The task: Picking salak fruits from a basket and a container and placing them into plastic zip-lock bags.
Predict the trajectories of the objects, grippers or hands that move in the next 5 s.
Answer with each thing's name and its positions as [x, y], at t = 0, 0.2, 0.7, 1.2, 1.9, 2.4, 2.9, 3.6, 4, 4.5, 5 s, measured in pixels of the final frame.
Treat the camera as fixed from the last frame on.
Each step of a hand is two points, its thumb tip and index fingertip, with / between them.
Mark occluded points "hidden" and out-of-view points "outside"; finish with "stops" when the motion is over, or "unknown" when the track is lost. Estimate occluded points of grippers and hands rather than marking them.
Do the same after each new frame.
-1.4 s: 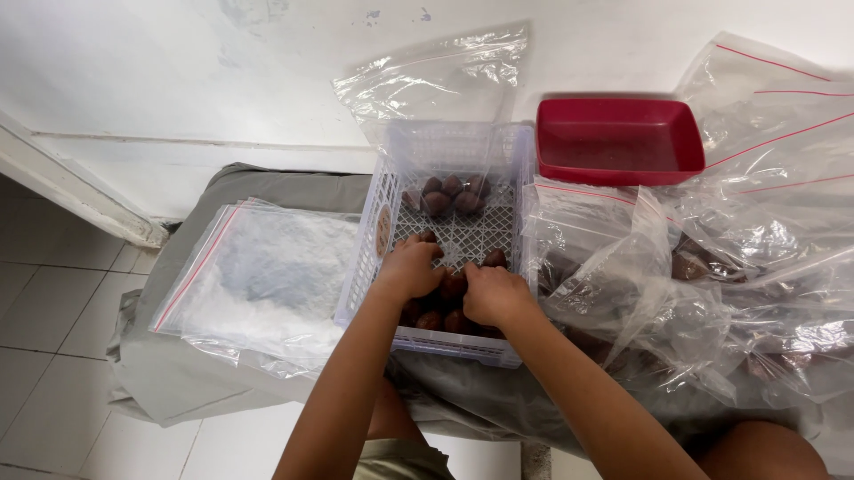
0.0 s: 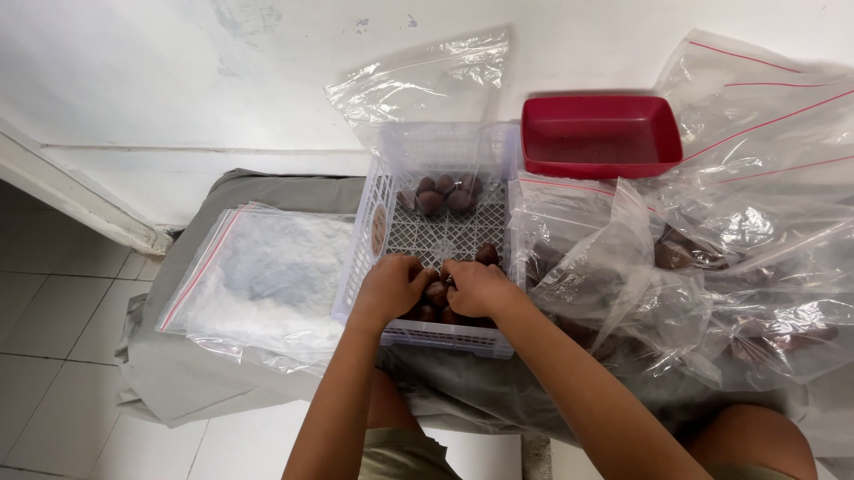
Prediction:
clear zip-lock bag of salak fruits: [610, 289] [610, 289] [593, 290] [615, 295] [617, 291] [651, 253] [530, 155] [435, 142] [437, 137] [435, 149] [435, 149]
left hand: [427, 274]/[424, 278] [424, 285]/[420, 276] [574, 363]/[561, 357] [594, 324]/[555, 270] [552, 306]/[535, 289] [529, 263]/[544, 242] [402, 135]/[399, 155] [374, 142]/[382, 148] [369, 141]/[376, 146] [402, 169]/[372, 156] [543, 291]/[559, 229]
right hand: [453, 289]/[442, 270] [449, 280]/[442, 270] [674, 307]/[673, 273] [673, 317]/[684, 321] [681, 328]/[716, 307] [733, 284]/[751, 291] [627, 127]/[644, 142] [496, 138]/[508, 144] [516, 121]/[519, 130] [547, 124]/[550, 113] [585, 304]/[590, 248]

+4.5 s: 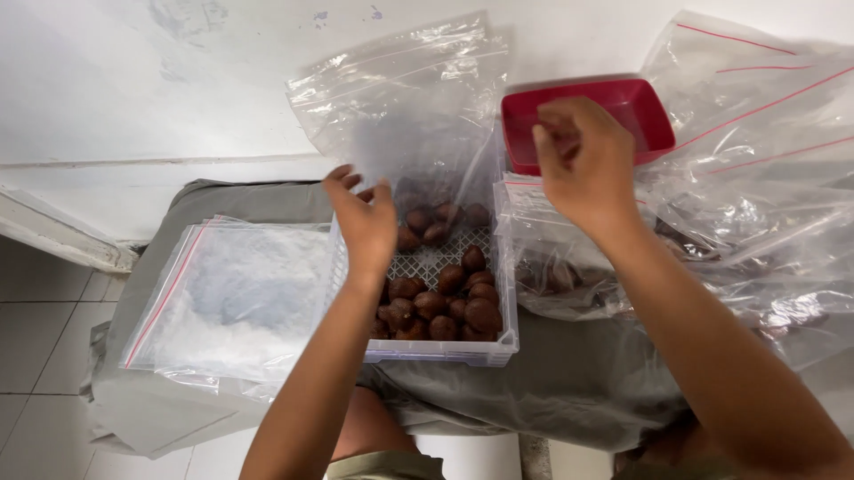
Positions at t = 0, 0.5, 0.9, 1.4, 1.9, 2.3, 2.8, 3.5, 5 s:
brown salak fruit: hidden hidden hidden hidden hidden [426, 298] [424, 274] [406, 270] [415, 250]
left hand: [382, 182]/[348, 168] [539, 298]/[552, 233] [556, 279]/[552, 224] [442, 261]/[439, 241] [413, 298]/[411, 288] [421, 310]/[415, 300] [418, 306]/[411, 256] [396, 268]/[396, 280] [409, 267]/[411, 254]
right hand: [539, 128]/[541, 115] [584, 309]/[585, 250] [579, 308]/[589, 251] [487, 273]/[486, 234] [423, 311]/[420, 285] [423, 314]/[426, 289] [421, 252]/[419, 257] [407, 279]/[405, 255] [419, 270]/[426, 245]

